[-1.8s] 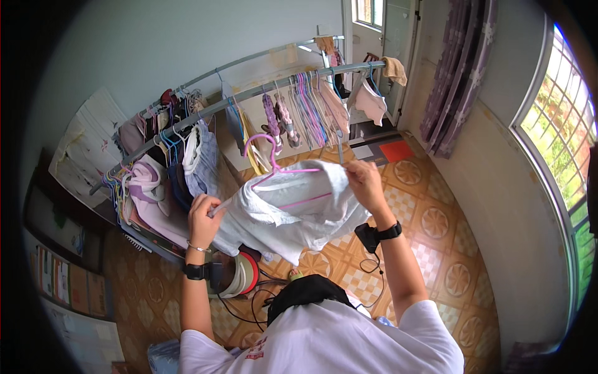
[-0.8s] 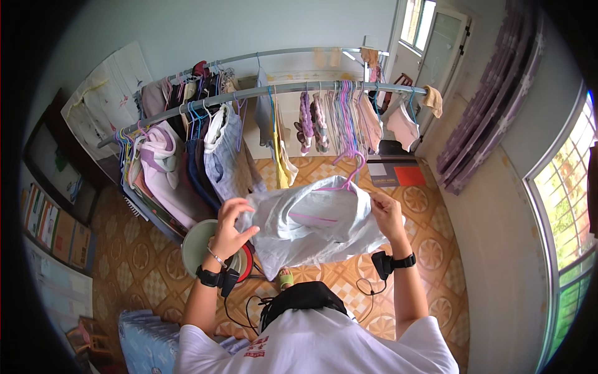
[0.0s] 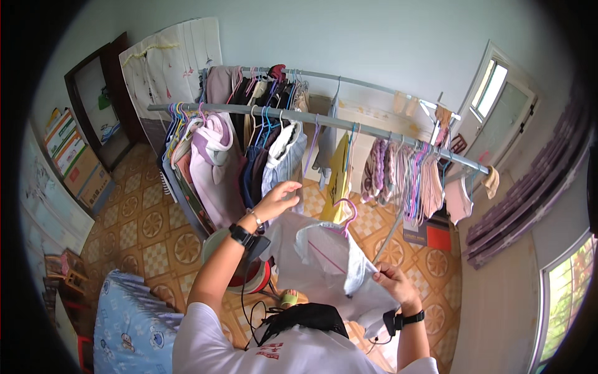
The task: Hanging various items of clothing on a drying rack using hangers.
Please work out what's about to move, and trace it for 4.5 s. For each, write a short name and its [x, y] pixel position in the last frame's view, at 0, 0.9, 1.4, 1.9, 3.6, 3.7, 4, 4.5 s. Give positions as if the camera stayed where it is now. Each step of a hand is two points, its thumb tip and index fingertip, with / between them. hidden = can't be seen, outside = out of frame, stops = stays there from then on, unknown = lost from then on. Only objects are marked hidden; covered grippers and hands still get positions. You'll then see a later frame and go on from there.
light grey polo shirt: [327, 266] [324, 183] [321, 186] [324, 182] [323, 214] stops
pink plastic hanger: [344, 230] [339, 136] [330, 140] stops
left hand: [300, 200]/[301, 187] [289, 163]/[291, 149] [322, 234]/[327, 223] [323, 174]/[323, 174] [315, 256]/[321, 254] [315, 257]/[321, 254] [313, 263]/[317, 256] [322, 265]/[326, 264]
right hand: [374, 275]/[374, 280] [342, 175]/[339, 182] [326, 210]/[332, 207] [331, 195]/[339, 187] [344, 256]/[338, 265] [342, 257]/[335, 267] [327, 259]/[323, 263] [356, 259]/[352, 260]

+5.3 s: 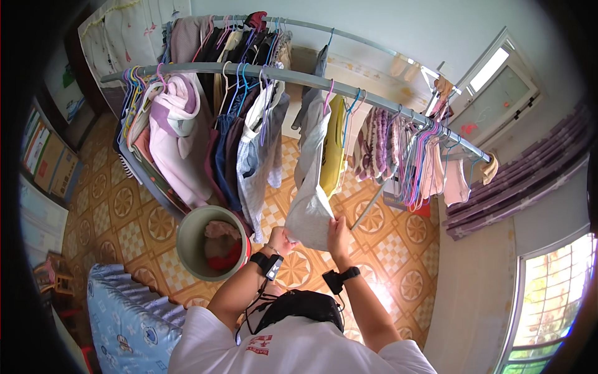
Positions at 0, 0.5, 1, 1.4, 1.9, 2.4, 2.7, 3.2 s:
light grey polo shirt: [311, 182] [314, 182] [318, 174] [331, 176] [328, 161] [322, 165] [316, 166] [317, 173]
left hand: [290, 228]/[299, 225] [297, 223]/[299, 231] [303, 203]/[295, 212] [309, 123]/[303, 119] [315, 143]/[313, 144] [310, 146]/[306, 152] [275, 144]/[267, 142] [273, 145]/[277, 145]
right hand: [332, 218]/[333, 221] [352, 220]/[345, 231] [346, 228]/[348, 237] [367, 234]/[369, 241] [292, 196]/[293, 192] [282, 162]/[281, 160] [311, 163]/[304, 162] [302, 174]/[297, 178]

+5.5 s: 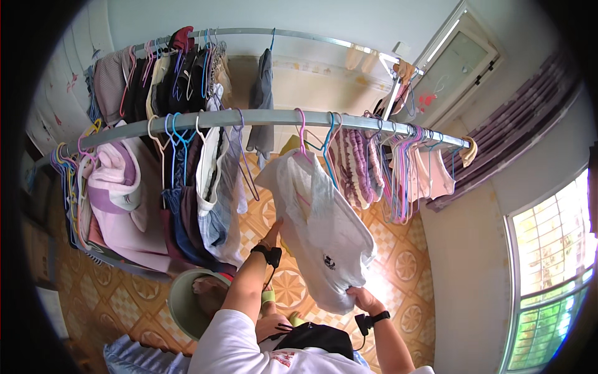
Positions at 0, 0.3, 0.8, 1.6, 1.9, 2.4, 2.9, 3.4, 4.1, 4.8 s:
light grey polo shirt: [320, 234] [320, 228] [300, 240] [302, 249] [301, 260] [308, 256] [309, 254] [305, 248] [302, 251] [313, 210]
left hand: [282, 219]/[282, 218] [276, 246]/[276, 247] [227, 275]/[226, 277] [241, 311]/[241, 313] [239, 309]/[237, 308] [234, 312]/[231, 310] [235, 315]/[233, 312] [242, 324]/[242, 324] [252, 325]/[251, 328] [226, 316]/[229, 316]
right hand: [347, 289]/[340, 284] [357, 281]/[360, 266] [357, 277]/[353, 275] [361, 295]/[360, 293] [360, 300]/[361, 297] [378, 295]/[375, 294] [378, 292]/[375, 294] [371, 306]/[368, 303] [381, 304]/[377, 311] [339, 321]/[338, 317]

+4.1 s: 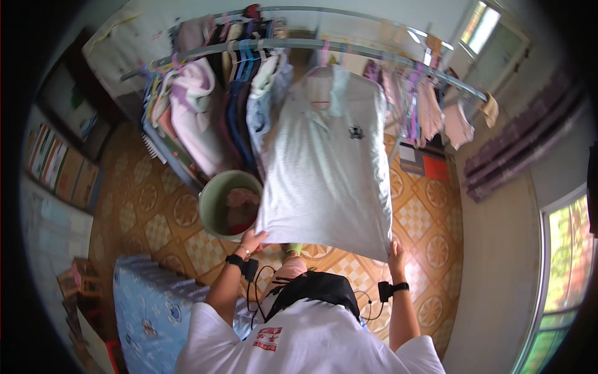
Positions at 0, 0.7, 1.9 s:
light grey polo shirt: [327, 164] [343, 134] [299, 115]
left hand: [266, 230]/[264, 235] [247, 222]/[249, 224] [280, 129]/[273, 126]
right hand: [394, 241]/[390, 250] [348, 248]/[349, 246] [305, 120]/[311, 109]

